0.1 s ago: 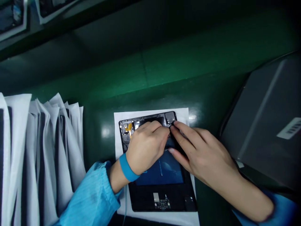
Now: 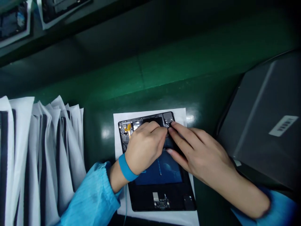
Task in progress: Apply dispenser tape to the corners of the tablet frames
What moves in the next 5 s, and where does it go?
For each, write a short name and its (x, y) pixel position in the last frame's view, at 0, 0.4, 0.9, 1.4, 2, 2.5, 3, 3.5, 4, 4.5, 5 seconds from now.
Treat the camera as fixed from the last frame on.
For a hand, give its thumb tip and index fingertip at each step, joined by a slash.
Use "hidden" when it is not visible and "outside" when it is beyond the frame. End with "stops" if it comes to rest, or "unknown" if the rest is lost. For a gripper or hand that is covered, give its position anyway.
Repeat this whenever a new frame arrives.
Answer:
open tablet frame with blue film: (158, 164) (158, 164) (158, 164) (158, 164) (158, 164) (158, 164) (158, 164) (156, 166) (153, 166) (152, 166) (150, 166)
small white tape strip: (166, 150) (165, 153) (171, 132) (170, 126) (169, 131) (167, 137) (168, 139) (153, 141) (128, 129) (128, 128) hidden
left hand: (166, 132)/(167, 135) (165, 132)/(167, 134) (164, 131)/(165, 135) (165, 132)/(164, 136) (164, 133)/(163, 137) (164, 132)/(164, 135) (163, 131)/(164, 135) (139, 153)/(134, 141) (132, 146)/(132, 139) (129, 145)/(132, 140) (127, 137)/(127, 124)
right hand: (170, 147)/(170, 130) (169, 148)/(170, 131) (174, 133)/(171, 126) (174, 130)/(170, 125) (173, 136)/(168, 131) (171, 142)/(164, 135) (171, 142)/(164, 136) (155, 141)/(151, 132) (130, 129)/(130, 124) (130, 130)/(129, 126) (131, 133)/(127, 126)

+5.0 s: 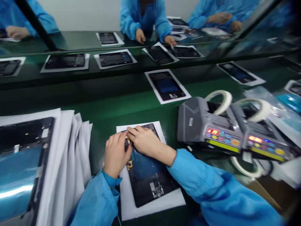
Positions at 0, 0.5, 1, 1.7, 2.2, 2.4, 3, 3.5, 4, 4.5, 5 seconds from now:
open tablet frame with blue film: (147, 166) (148, 162) (147, 162) (149, 163) (143, 172) (143, 176) stops
small white tape strip: hidden (213, 144) (211, 145) (181, 158) (168, 173) (174, 151) (175, 142) (153, 144) stops
left hand: (129, 143)/(128, 133) (130, 140)/(129, 132) (130, 139)/(128, 132) (130, 142)/(129, 134) (129, 145)/(133, 133) (149, 147)/(148, 141) (151, 147)/(151, 149) stops
right hand: (131, 139)/(128, 135) (209, 158)/(217, 147) (205, 156)/(209, 150) (186, 159)/(182, 154) (172, 170)/(165, 159) (176, 154)/(171, 145) (176, 146)/(173, 140) (156, 145)/(154, 143) stops

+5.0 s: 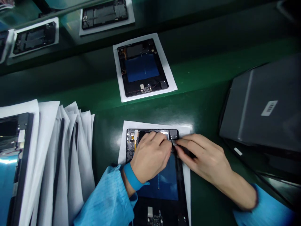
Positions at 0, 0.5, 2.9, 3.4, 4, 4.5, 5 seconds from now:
open tablet frame with blue film: (142, 67) (142, 67) (142, 67) (142, 67) (142, 67) (162, 158) (159, 160)
gray tape dispenser: (268, 110) (268, 110) (268, 110) (274, 99) (274, 79) (272, 93) (272, 93)
left hand: (171, 146)/(169, 149) (170, 149)/(167, 152) (180, 221)/(196, 201) (243, 133)/(252, 98) (251, 118)/(249, 87) outside (158, 215)/(163, 201)
right hand: (178, 146)/(176, 144) (178, 150)/(175, 149) outside outside outside outside (259, 203)/(255, 200)

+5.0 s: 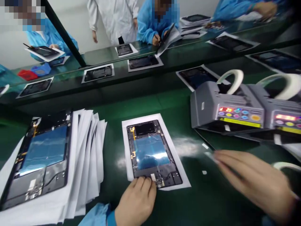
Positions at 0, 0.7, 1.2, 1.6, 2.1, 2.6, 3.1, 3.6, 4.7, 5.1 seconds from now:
open tablet frame with blue film: (151, 153) (156, 164) (154, 161) (155, 161) (153, 163) (154, 161) stops
small white tape strip: (211, 156) (133, 133) (133, 132) (132, 133) hidden hidden hidden hidden (134, 133) (134, 133)
small white tape strip: hidden hidden hidden hidden hidden hidden (229, 127) hidden (165, 130) (166, 130)
left hand: (150, 190)/(154, 182) (142, 151)/(136, 139) (143, 149)/(137, 137) (144, 150)/(137, 137) (142, 148)/(135, 135) (141, 147)/(136, 135) (139, 141)/(135, 131) (141, 145)/(135, 133) (155, 138)/(156, 139) (158, 134)/(160, 135)
right hand: (207, 166)/(199, 159) (138, 133)/(136, 131) (137, 133)/(136, 131) (136, 134)/(135, 133) (137, 137)/(137, 137) (179, 166)/(171, 157) (230, 133)/(233, 126) unknown

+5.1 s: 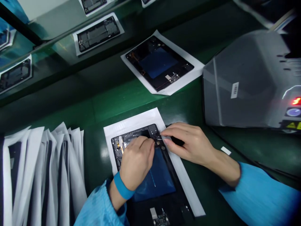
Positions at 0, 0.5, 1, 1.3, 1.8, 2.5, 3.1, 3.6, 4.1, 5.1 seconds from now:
open tablet frame with blue film: (159, 63) (159, 63) (159, 63) (159, 63) (159, 63) (159, 63) (159, 63) (159, 63) (159, 63) (99, 102)
small white tape strip: (163, 137) (161, 142) (158, 149) (158, 150) (158, 154) (156, 154) (155, 139) (155, 138) (154, 141) hidden
left hand: (153, 144)/(155, 144) (156, 144)/(157, 145) (153, 143)/(156, 144) (152, 143)/(155, 144) (153, 145)/(154, 148) (152, 145)/(153, 148) (152, 144)/(153, 149) (152, 143)/(153, 148) (152, 144)/(153, 147) (115, 188)/(115, 181)
right hand: (166, 139)/(161, 136) (165, 141)/(160, 138) (163, 148)/(156, 139) (163, 150)/(157, 141) (162, 152)/(157, 144) (159, 150)/(155, 143) (158, 139)/(156, 135) (158, 139)/(156, 135) (156, 142)/(155, 140) (116, 122)/(116, 121)

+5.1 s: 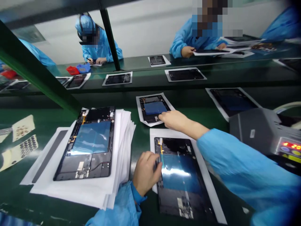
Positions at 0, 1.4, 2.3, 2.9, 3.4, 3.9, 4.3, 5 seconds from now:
open tablet frame with blue film: (155, 108) (174, 166) (186, 174) stops
small white tape strip: hidden (292, 160) (197, 142) (200, 141) (199, 141) (198, 142) (197, 143) (195, 144)
left hand: (159, 163)/(161, 158) (179, 207)/(188, 213) (190, 151)/(188, 153) (191, 148)/(192, 148) (192, 148)/(193, 148) (193, 148)/(194, 149) (194, 148)/(194, 150) (194, 148)/(193, 151)
right hand: (167, 123)/(166, 123) (290, 167)/(290, 162) (201, 145)/(197, 144) (204, 144)/(201, 142) (202, 143)/(199, 141) (202, 145)/(199, 142) (202, 145)/(198, 143) (202, 146)/(197, 146)

